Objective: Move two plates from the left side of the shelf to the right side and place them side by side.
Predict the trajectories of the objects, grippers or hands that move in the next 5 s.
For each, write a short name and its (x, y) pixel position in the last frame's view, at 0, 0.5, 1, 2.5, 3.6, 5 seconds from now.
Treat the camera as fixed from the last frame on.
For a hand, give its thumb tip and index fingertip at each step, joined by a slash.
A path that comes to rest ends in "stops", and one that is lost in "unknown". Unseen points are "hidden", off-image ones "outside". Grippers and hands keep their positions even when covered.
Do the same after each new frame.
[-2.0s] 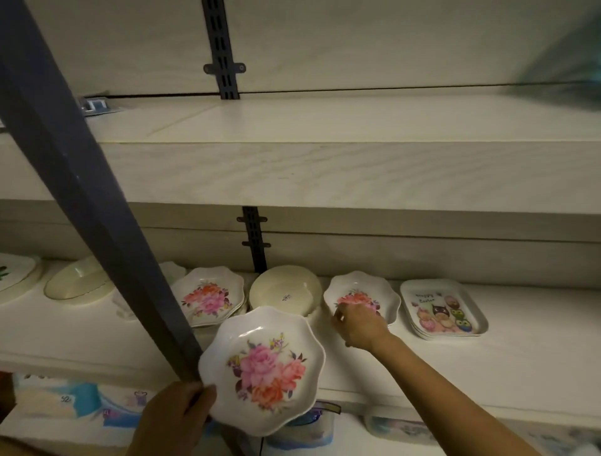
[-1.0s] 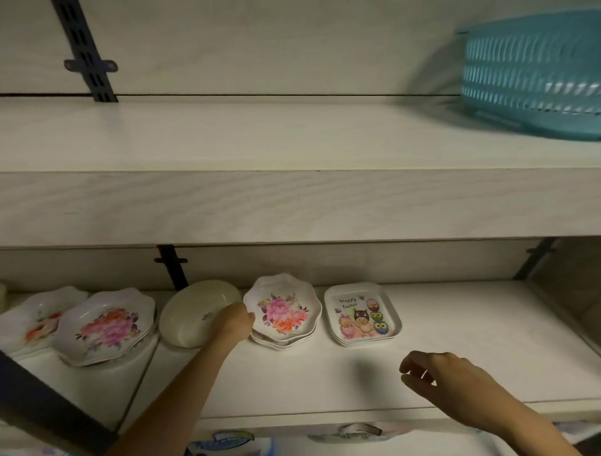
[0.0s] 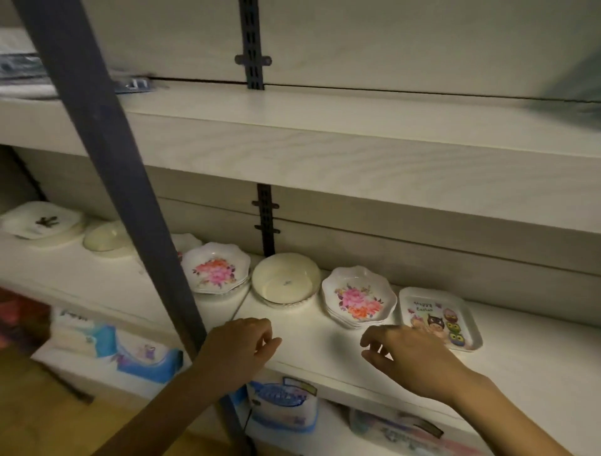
round cream plate: (110, 238) (110, 238) (110, 238) (101, 226) (78, 234) (175, 395)
scalloped plate with multicolored bouquet: (184, 246) (184, 246) (184, 246) (171, 254) (133, 278) (305, 430)
left hand: (286, 328)/(275, 332) (133, 358)/(111, 373) (36, 314)/(1, 326) (78, 233)/(90, 235) (56, 227)/(68, 230) (143, 363)/(151, 368)
right hand: (355, 342)/(351, 334) (192, 367)/(201, 354) (69, 332)/(87, 323) (160, 262)/(162, 273) (116, 292)/(128, 293) outside

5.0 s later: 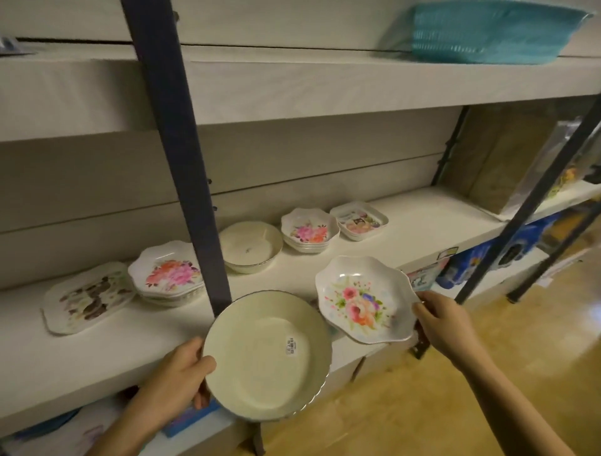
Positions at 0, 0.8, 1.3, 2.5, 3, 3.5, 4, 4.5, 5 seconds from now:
round cream plate: (267, 354) (294, 271) (273, 260) (247, 242) stops
scalloped plate with multicolored bouquet: (366, 300) (335, 220) (308, 221) (305, 224) stops
left hand: (213, 360)/(223, 358) (265, 296)/(271, 288) (252, 284)/(252, 283) (240, 251)/(218, 253) (284, 270)/(284, 279) (188, 333)/(190, 343) outside (18, 325)/(7, 338) (43, 325)/(55, 316)
right hand: (413, 301)/(404, 302) (366, 213)/(360, 218) (331, 222)/(338, 219) (346, 226)/(348, 232) (322, 239)/(317, 244) (265, 289)/(258, 292) (136, 354)/(134, 353) (132, 297)/(137, 301) (166, 288)/(173, 293)

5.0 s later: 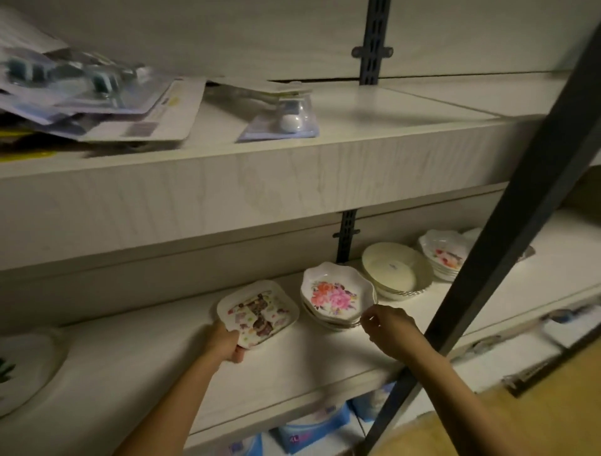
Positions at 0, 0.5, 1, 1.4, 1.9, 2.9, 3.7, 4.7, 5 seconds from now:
square giraffe plate: (257, 313) (214, 332) (187, 344) (179, 346) (196, 364) (514, 447) (516, 313) (494, 295) (506, 277)
scalloped plate with pink roses: (337, 292) (337, 293) (304, 308) (303, 308) (335, 356) outside (553, 250) (444, 249) (444, 249)
left hand: (233, 339)/(235, 330) (178, 357)/(180, 344) (146, 378)/(150, 365) (136, 382)/(138, 368) (143, 396)/(145, 396) outside (513, 330)/(518, 327) (488, 315)/(499, 314) (503, 286)/(499, 278)
right hand: (364, 317)/(363, 321) (351, 311)/(368, 316) (332, 319)/(342, 332) (332, 297)/(339, 321) (388, 365)/(387, 394) outside (600, 256)/outside (498, 246)/(497, 264) (557, 255)/(549, 264)

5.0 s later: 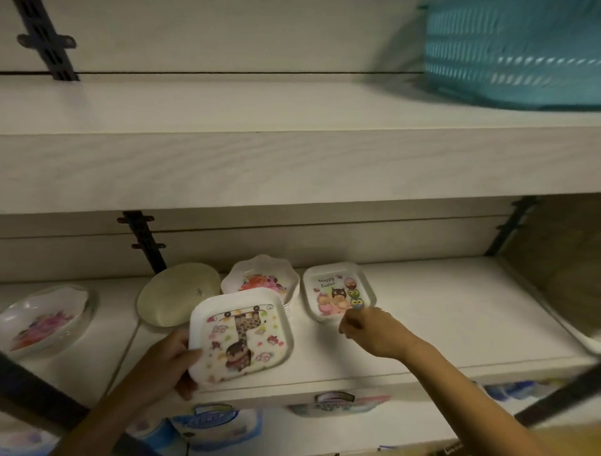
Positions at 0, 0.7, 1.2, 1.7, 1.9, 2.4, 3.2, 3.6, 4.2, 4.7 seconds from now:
square giraffe plate: (240, 337) (342, 283) (339, 292) stops
scalloped plate with pink roses: (42, 321) (42, 321) (42, 321) (42, 321) (42, 321) (42, 321) (42, 321) (42, 321) (56, 321) (29, 324)
left hand: (203, 349)/(207, 337) (315, 285)/(308, 286) (322, 287)/(302, 275) (303, 316)/(290, 303) (262, 351)/(251, 349) outside outside outside outside outside
right hand: (343, 321)/(343, 330) (468, 327)/(458, 331) (465, 312)/(452, 315) (404, 316)/(390, 316) (351, 330)/(342, 332) outside/(91, 451) outside outside/(23, 341) (46, 325)/(74, 321) (13, 336)/(28, 349)

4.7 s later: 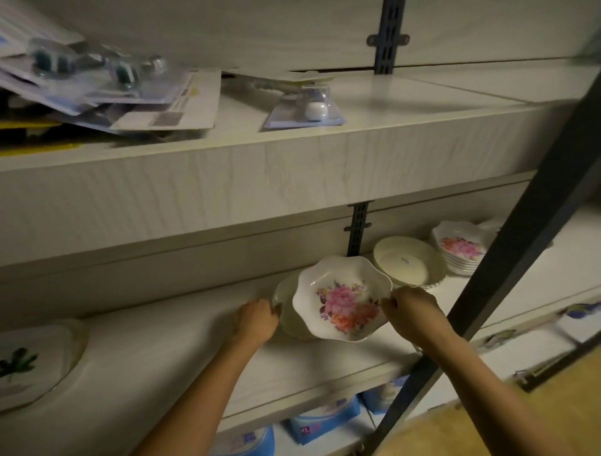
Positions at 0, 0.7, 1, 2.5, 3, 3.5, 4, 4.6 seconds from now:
scalloped plate with pink roses: (342, 298) (349, 305) (345, 310) outside outside (522, 237) (464, 238) (465, 241)
round cream plate: (286, 306) (282, 311) (259, 311) (547, 441) (544, 350) (506, 317) (495, 312) (481, 292)
left hand: (279, 301)/(267, 314) (250, 313)/(244, 324) (218, 311)/(212, 326) (515, 429)/(484, 447) (504, 343)/(521, 365) (479, 328)/(510, 340) (477, 325)/(504, 340) (474, 305)/(488, 316)
right hand: (384, 297)/(387, 308) (392, 303)/(399, 323) (391, 309)/(393, 330) outside outside (559, 233)/(569, 248) (505, 233)/(497, 237) (546, 242)/(541, 245)

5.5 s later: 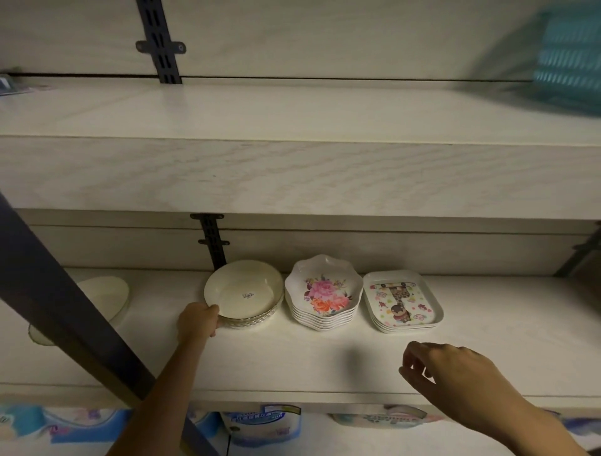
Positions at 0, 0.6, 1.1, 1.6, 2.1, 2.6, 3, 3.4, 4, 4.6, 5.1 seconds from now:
round cream plate: (94, 304) (94, 304) (94, 304) (94, 304) (94, 304) (94, 310) outside outside outside outside outside
left hand: (214, 308)/(217, 321) (239, 364)/(227, 390) (79, 448)/outside outside outside outside outside outside outside outside outside
right hand: (392, 357)/(397, 360) (339, 356)/(340, 349) (193, 415)/(202, 400) outside (19, 355)/(47, 361) (97, 332)/(113, 340) outside outside outside outside outside

